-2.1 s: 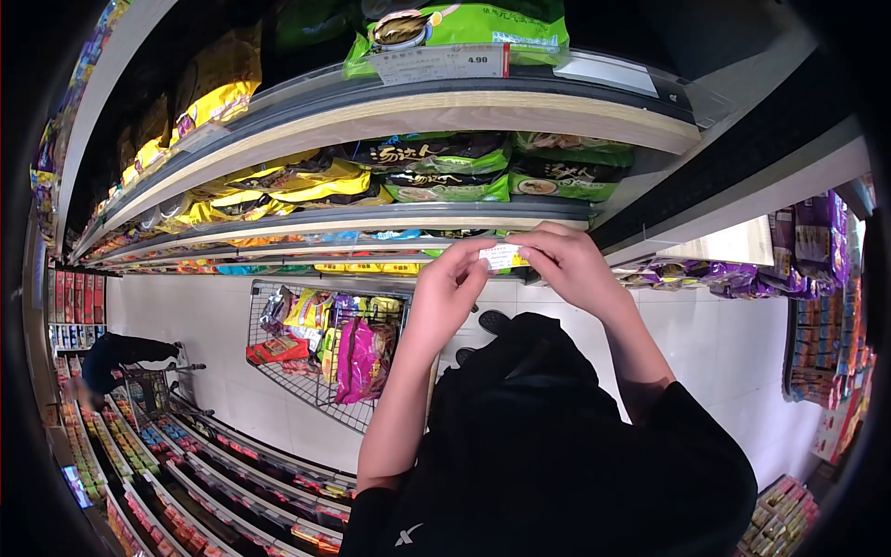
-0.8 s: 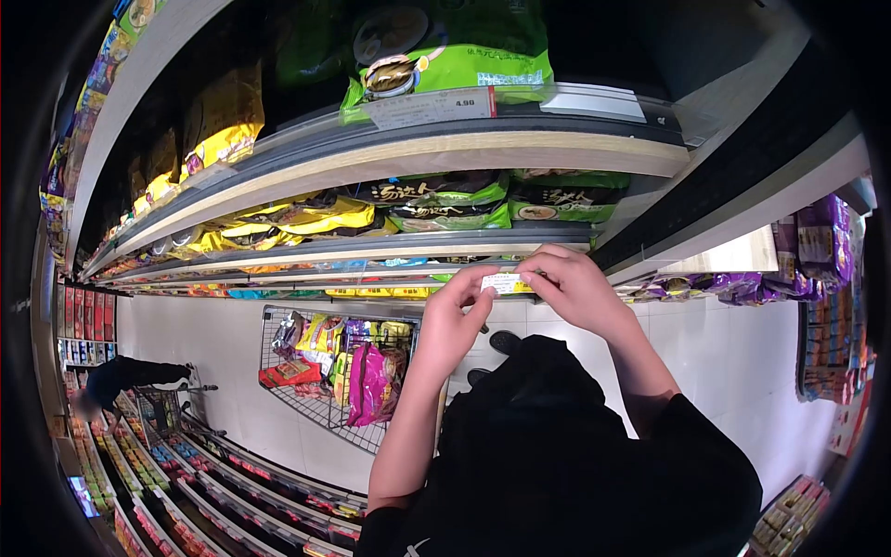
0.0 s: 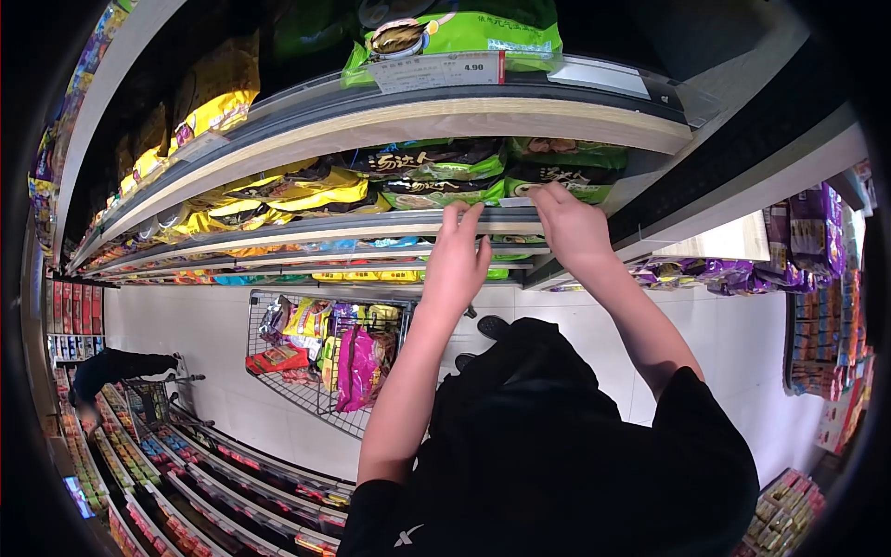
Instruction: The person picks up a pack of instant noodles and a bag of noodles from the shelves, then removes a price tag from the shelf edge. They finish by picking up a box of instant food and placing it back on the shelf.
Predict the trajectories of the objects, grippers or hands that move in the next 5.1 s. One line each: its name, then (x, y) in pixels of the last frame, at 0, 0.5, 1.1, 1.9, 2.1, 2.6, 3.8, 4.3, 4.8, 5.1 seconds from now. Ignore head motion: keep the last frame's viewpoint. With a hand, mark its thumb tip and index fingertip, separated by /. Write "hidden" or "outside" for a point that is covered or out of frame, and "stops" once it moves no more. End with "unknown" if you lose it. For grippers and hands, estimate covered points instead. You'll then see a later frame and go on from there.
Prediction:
wire shopping cart with groceries: (334, 354) (334, 354) (334, 354) (334, 354) (334, 354) (321, 363) (288, 375) (255, 353) (229, 338) (216, 335)
left hand: (484, 239)/(478, 207) (490, 244)/(478, 208) (488, 241)/(482, 207) (423, 317)/(415, 298) (409, 383)/(408, 382) (399, 435)/(407, 439) (334, 440)/(343, 443) (300, 421)/(311, 426) (262, 405)/(270, 412) (244, 395)/(252, 401)
right hand: (542, 208)/(536, 197) (537, 210)/(523, 197) (517, 212)/(514, 203) (542, 241)/(532, 223) (495, 285)/(483, 285) (414, 328)/(413, 326) (355, 341)/(359, 337) (312, 321)/(316, 318) (271, 316)/(273, 313) (254, 310)/(257, 308)

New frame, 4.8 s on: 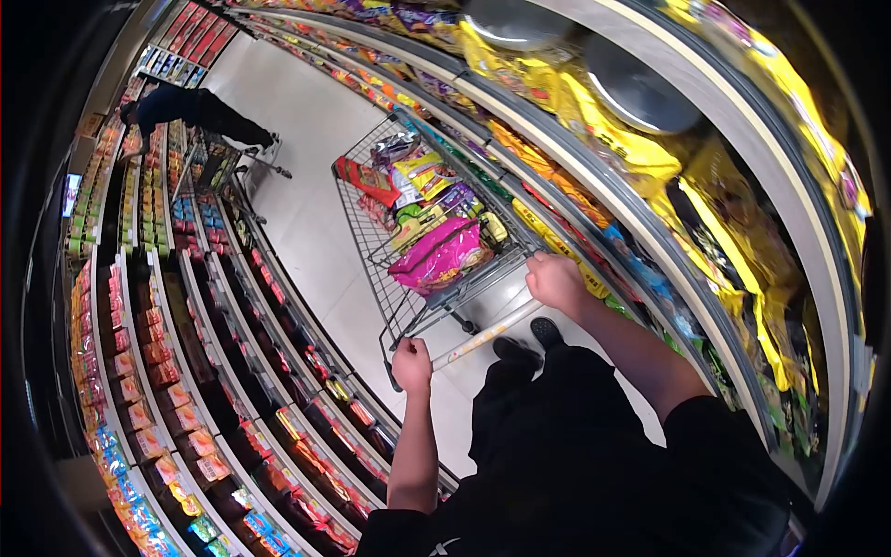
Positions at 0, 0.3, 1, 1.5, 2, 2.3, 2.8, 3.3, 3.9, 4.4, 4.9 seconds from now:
wire shopping cart with groceries: (429, 230) (406, 206) (366, 156) (338, 122) (316, 110) (304, 106) (294, 88) (278, 73) (262, 72) (254, 63) (245, 55)
left hand: (415, 338)/(416, 348) (395, 307)/(398, 317) (360, 245)/(364, 257) (323, 204)/(326, 217) (301, 172)/(304, 183) (294, 156)/(296, 166) (283, 137)/(285, 144) (263, 119)/(264, 126) (251, 101)/(253, 106) (244, 90)/(245, 95) (233, 84)/(233, 88)
right hand: (532, 276)/(536, 274) (510, 243)/(516, 245) (459, 169)/(465, 170) (410, 131)/(414, 132) (377, 104)/(380, 106) (364, 91)/(368, 94) (345, 77)/(347, 79) (315, 65)/(318, 65) (296, 54)/(298, 55) (283, 47)/(285, 48) (268, 44)/(270, 45)

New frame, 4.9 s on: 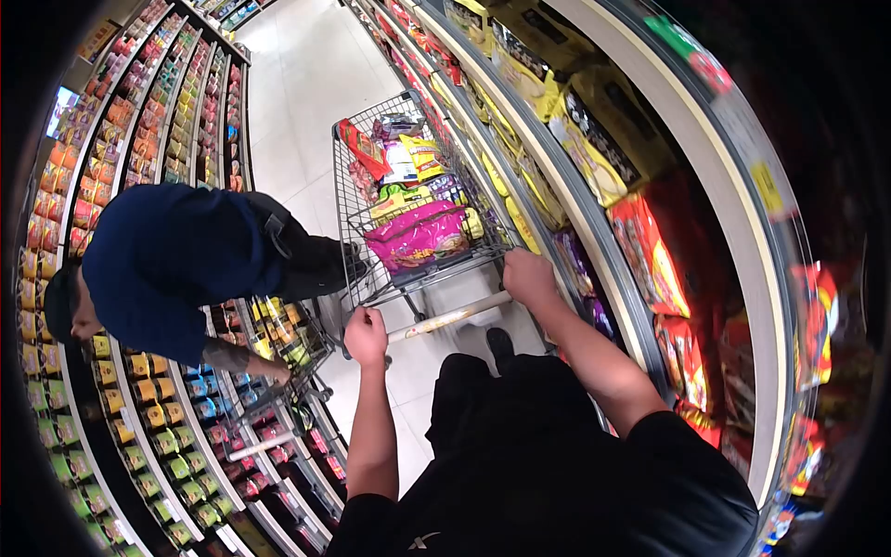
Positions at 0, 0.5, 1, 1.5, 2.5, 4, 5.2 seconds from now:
wire shopping cart with groceries: (412, 205) (381, 142) (367, 100) (328, 66) (313, 36) (297, 2) outside
left hand: (371, 310)/(371, 320) (345, 216)/(345, 229) (332, 152)/(332, 162) (288, 113)/(289, 122) (287, 58)/(285, 63) (271, 18)/(270, 22) (269, 9)/(269, 13)
right hand: (510, 265)/(512, 268) (468, 172)/(471, 176) (437, 114)/(440, 117) (380, 66)/(383, 68) (354, 27)/(356, 29) outside outside

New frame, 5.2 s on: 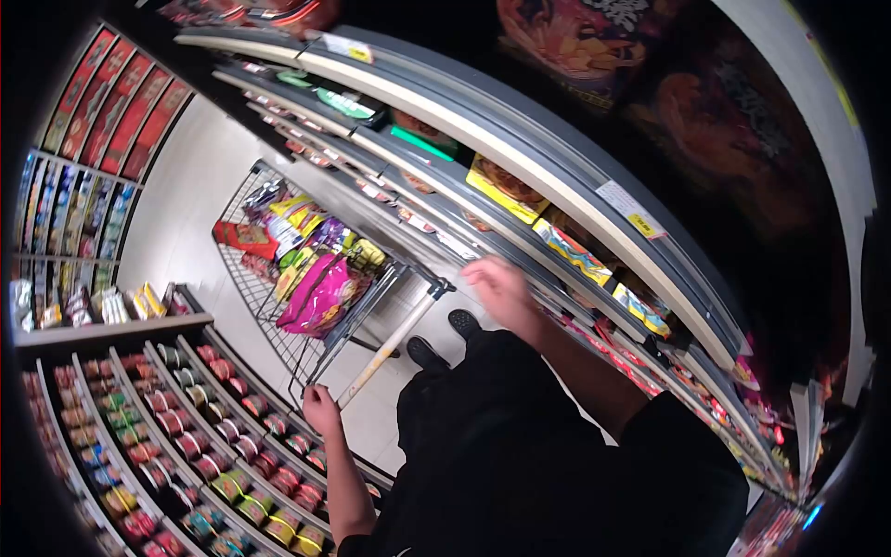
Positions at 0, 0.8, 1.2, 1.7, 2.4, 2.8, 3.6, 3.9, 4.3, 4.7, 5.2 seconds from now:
wire shopping cart with groceries: (306, 272) (276, 268) (282, 272) (282, 272) (282, 272) (275, 270) (262, 278) (261, 276) (259, 276) (256, 275) (244, 260)
yellow bag of noodles: (575, 249) (597, 234) (570, 280) (545, 311) (600, 289) (585, 239) (578, 249) stops
left hand: (317, 384)/(323, 390) (309, 374)/(313, 376) (334, 356)/(342, 353) (470, 329)/(473, 314) (417, 324)/(423, 327) (322, 335)/(324, 340) (313, 350)/(318, 356) (310, 352)/(316, 357) (309, 353)/(314, 359) (303, 351)/(308, 355) (282, 334)/(287, 342)
right hand: (477, 275)/(469, 272) (632, 231)/(645, 224) (604, 301)/(598, 289) (561, 358)/(554, 344) (640, 307)/(636, 293) (619, 264)/(619, 264) (386, 329)/(364, 309) (380, 325)/(371, 311) (375, 325)/(370, 313) (366, 321)/(360, 307) (343, 303)/(338, 295)

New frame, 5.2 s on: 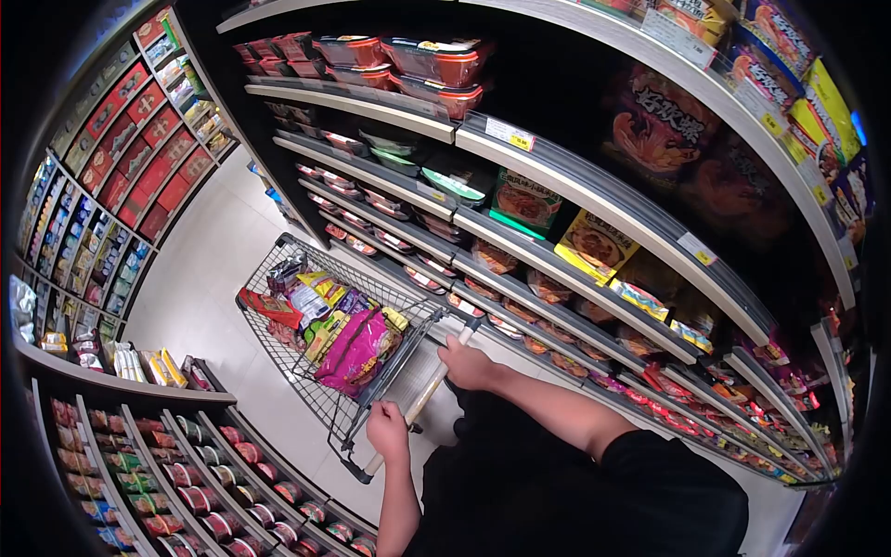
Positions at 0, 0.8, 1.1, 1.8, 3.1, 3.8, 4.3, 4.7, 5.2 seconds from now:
wire shopping cart with groceries: (337, 330) (293, 299) (273, 297) stops
white and yellow price tag: (510, 135) (510, 135) (510, 135) (504, 134) (370, 340) (363, 325) (360, 323) (555, 124) (533, 135)
left hand: (386, 402)/(388, 412) (325, 362)/(327, 373) (315, 350)/(315, 361) (304, 343)/(306, 351) (362, 341)/(365, 356) (343, 315)/(356, 323) (344, 327)/(348, 339) (336, 337)/(322, 331) (332, 336)/(322, 340)
right hand: (453, 369)/(447, 362) (388, 329)/(376, 316) (291, 242)/(295, 233) (508, 119)/(515, 114) (364, 328)/(374, 333) (381, 297)/(376, 298) (379, 309)/(377, 300) (573, 128)/(575, 119) (555, 128)/(553, 119)

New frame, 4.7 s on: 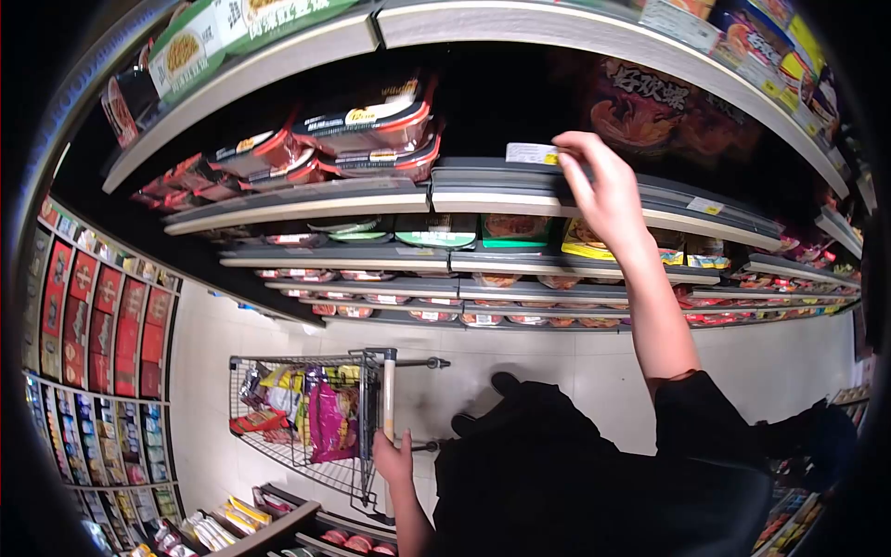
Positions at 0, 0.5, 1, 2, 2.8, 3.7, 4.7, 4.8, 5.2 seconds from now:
wire shopping cart with groceries: (313, 414) (310, 415) (311, 418) (314, 420) (329, 427) stops
white and yellow price tag: (533, 153) (509, 169) (511, 165) (516, 176) (516, 176) (516, 176) (505, 166) (500, 173) (498, 180)
left hand: (401, 430)/(385, 432) (397, 430)/(389, 437) (399, 438)/(391, 444) (384, 442)/(389, 451) (399, 496)/(405, 505) (391, 499)/(398, 506) stops
right hand: (564, 161)/(562, 148) (540, 162)/(531, 150) (542, 167)/(533, 155) (467, 368)/(454, 368) (443, 410)/(440, 407) (437, 415)/(427, 407) (534, 161)/(537, 164) (530, 165)/(533, 167) (539, 178)/(538, 172)

